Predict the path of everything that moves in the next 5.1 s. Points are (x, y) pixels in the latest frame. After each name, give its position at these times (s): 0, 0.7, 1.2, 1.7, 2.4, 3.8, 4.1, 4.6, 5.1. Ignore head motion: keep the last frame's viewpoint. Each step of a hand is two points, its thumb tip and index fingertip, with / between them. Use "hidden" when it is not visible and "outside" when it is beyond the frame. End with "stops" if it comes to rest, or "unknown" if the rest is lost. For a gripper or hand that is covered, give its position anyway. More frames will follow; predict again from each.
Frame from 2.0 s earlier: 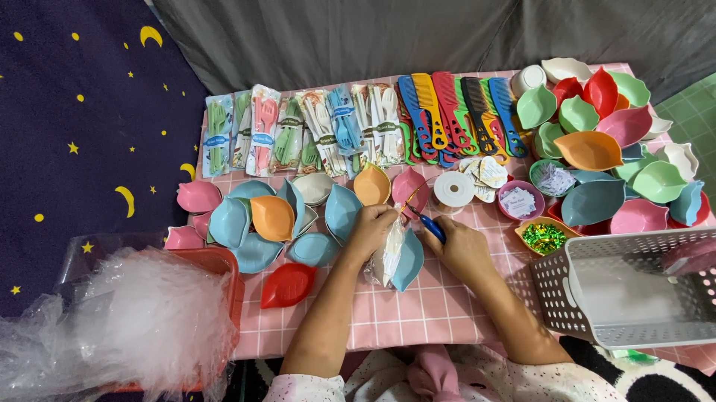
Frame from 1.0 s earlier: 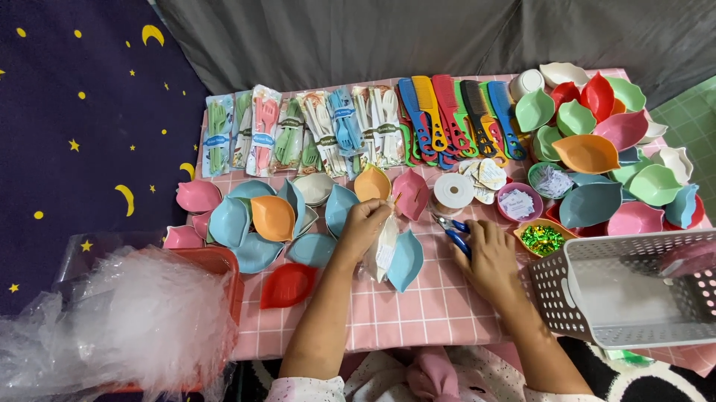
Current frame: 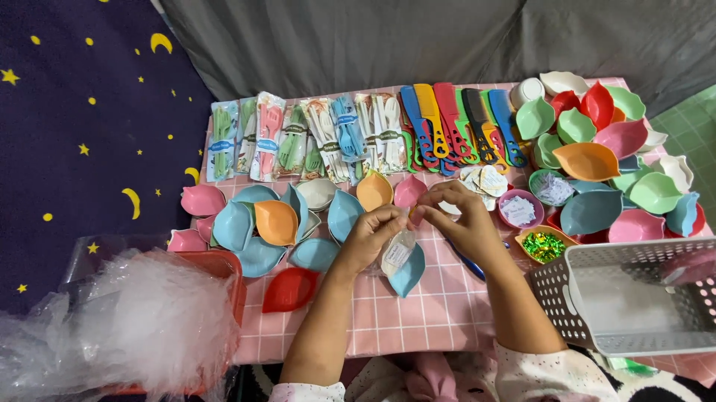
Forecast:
cream leaf-shaped dish in clear wrapper: (398, 252) (410, 244) (410, 243) (414, 245) (409, 240) (409, 250) (404, 250) (402, 242) (412, 259)
left hand: (407, 218)/(412, 227) (394, 207)/(398, 215) (400, 207)/(408, 213) (403, 208)/(406, 210) (401, 209)/(405, 206) (402, 222)/(396, 205) (402, 219)/(396, 205) (412, 224)/(410, 215) (413, 229)/(413, 222)
right hand: (418, 213)/(419, 205) (404, 214)/(403, 213) (407, 210)/(406, 208) (410, 210)/(411, 205) (409, 211)/(404, 208) (412, 225)/(409, 225) (409, 225)/(404, 224) (409, 221)/(407, 218) (408, 222)/(401, 207)

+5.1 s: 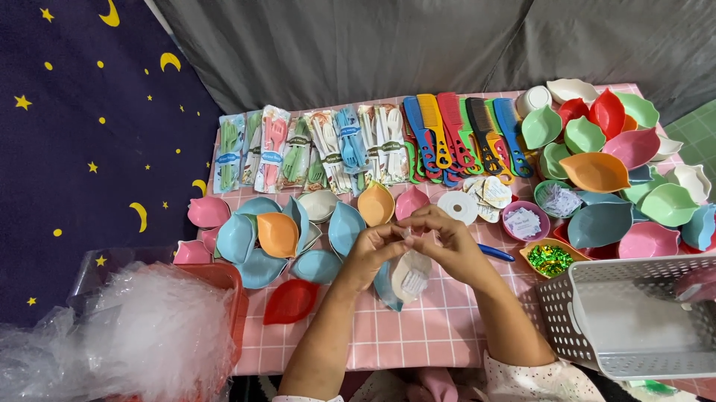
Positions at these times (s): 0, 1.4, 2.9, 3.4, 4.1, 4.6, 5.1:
cream leaf-shaped dish in clear wrapper: (411, 275) (401, 273) (417, 244) (415, 242) (414, 257) (418, 265) (413, 258)
left hand: (413, 243)/(413, 236) (415, 234)/(420, 233) (397, 222)/(398, 220) stops
right hand: (406, 238)/(399, 222) (413, 227)/(416, 227) (401, 231)/(405, 230) (404, 232)/(406, 233) (400, 236)/(390, 232) (399, 234)/(391, 237) (397, 235)/(399, 234)

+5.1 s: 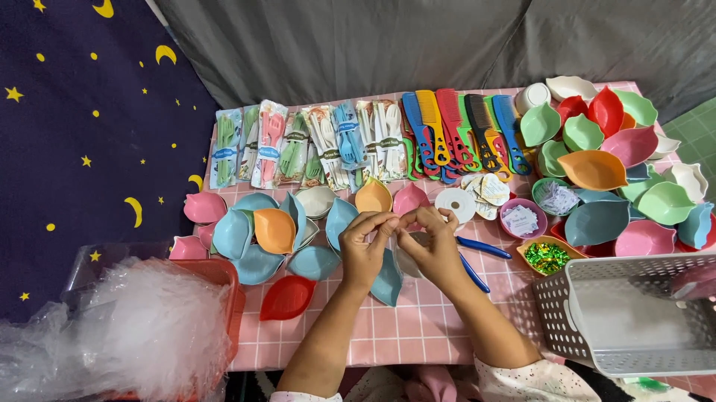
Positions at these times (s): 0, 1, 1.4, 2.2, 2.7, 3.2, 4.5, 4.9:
left hand: (395, 218)/(397, 215) (395, 224)/(396, 219) (393, 225)/(396, 222) (392, 218)/(395, 214) (394, 220)/(396, 218) (393, 219)/(397, 218) (411, 230)/(412, 220) (409, 229)/(409, 222)
right hand: (395, 232)/(397, 231) (395, 229)/(400, 233) (396, 231)/(404, 242) (397, 230)/(399, 232) (395, 232)/(399, 233) (395, 228)/(394, 228) (405, 219)/(401, 217) (410, 217)/(408, 222)

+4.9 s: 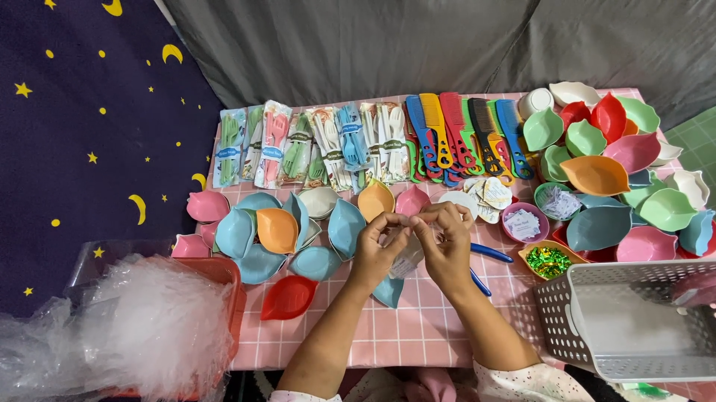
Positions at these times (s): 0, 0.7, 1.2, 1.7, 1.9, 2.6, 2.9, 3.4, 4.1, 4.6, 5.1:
cream leaf-shaped dish in clear wrapper: (405, 255) (402, 253) (401, 241) (398, 234) (400, 228) (404, 229) (401, 228) (396, 228) (397, 236) (413, 266) (413, 269)
left hand: (412, 230)/(412, 223) (404, 224)/(403, 219) (397, 222)/(401, 218) (400, 236)/(402, 213) (399, 232)/(405, 222) (402, 249)/(407, 250) (401, 253)/(405, 261) (398, 256)/(406, 256) (395, 240)/(404, 242) (396, 227)/(405, 227) (404, 228)/(403, 212)
right hand: (413, 218)/(412, 223) (409, 220)/(412, 219) (404, 222)/(404, 220) (405, 233)/(404, 229) (406, 231)/(402, 229) (412, 242)/(404, 247) (411, 251)/(401, 250) (404, 252)/(407, 246) (404, 241)/(398, 235) (404, 237)/(403, 233) (404, 237)/(405, 238)

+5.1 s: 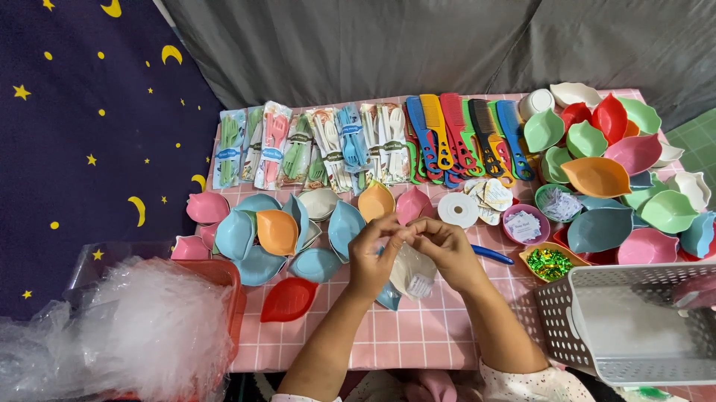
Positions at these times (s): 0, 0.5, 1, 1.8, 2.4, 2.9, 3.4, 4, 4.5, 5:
cream leaf-shaped dish in clear wrapper: (413, 271) (410, 262) (409, 262) (410, 262) (370, 239) (374, 232) (371, 231) (374, 236) (372, 231) (409, 205)
left hand: (404, 230)/(403, 214) (412, 231)/(413, 224) (415, 235)/(413, 231) (409, 234)/(414, 229) (341, 207)/(346, 210) (348, 215)/(359, 210) (333, 211)/(339, 214) (331, 219)/(337, 216) (333, 219)/(336, 211) (400, 235)/(397, 194)
right hand: (404, 239)/(405, 240) (416, 223)/(412, 218) (412, 226)/(409, 222) (408, 226)/(408, 220) (397, 249)/(392, 246) (405, 241)/(399, 235) (416, 227)/(406, 229) (407, 234)/(398, 226) (378, 261)/(393, 207) (402, 234)/(432, 197)

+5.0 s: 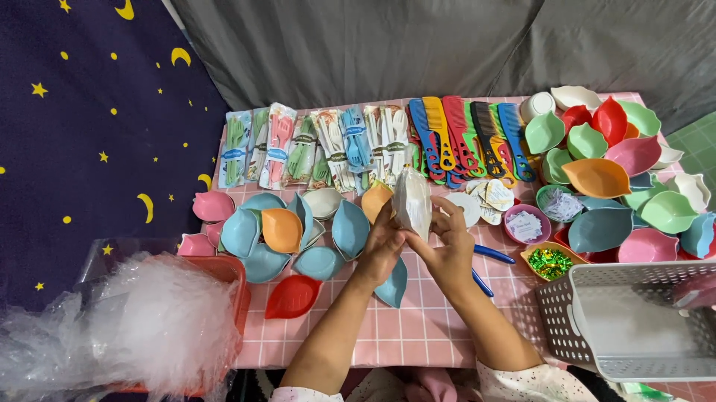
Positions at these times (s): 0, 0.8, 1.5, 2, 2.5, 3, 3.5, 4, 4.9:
cream leaf-shaped dish in clear wrapper: (412, 203) (435, 236) (648, 278) outside outside outside (714, 313) outside outside
left hand: (403, 233)/(400, 192) (416, 253)/(422, 220) (418, 244)/(438, 242) (389, 230)/(409, 221) (381, 227)/(400, 218) (376, 225)/(394, 215) (338, 245)/(336, 219) (245, 377)/(216, 385) outside
right hand: (404, 232)/(435, 195) (460, 210)/(457, 217) outside/(715, 294) outside outside outside outside (547, 326)/(551, 319) (377, 251)/(376, 235)

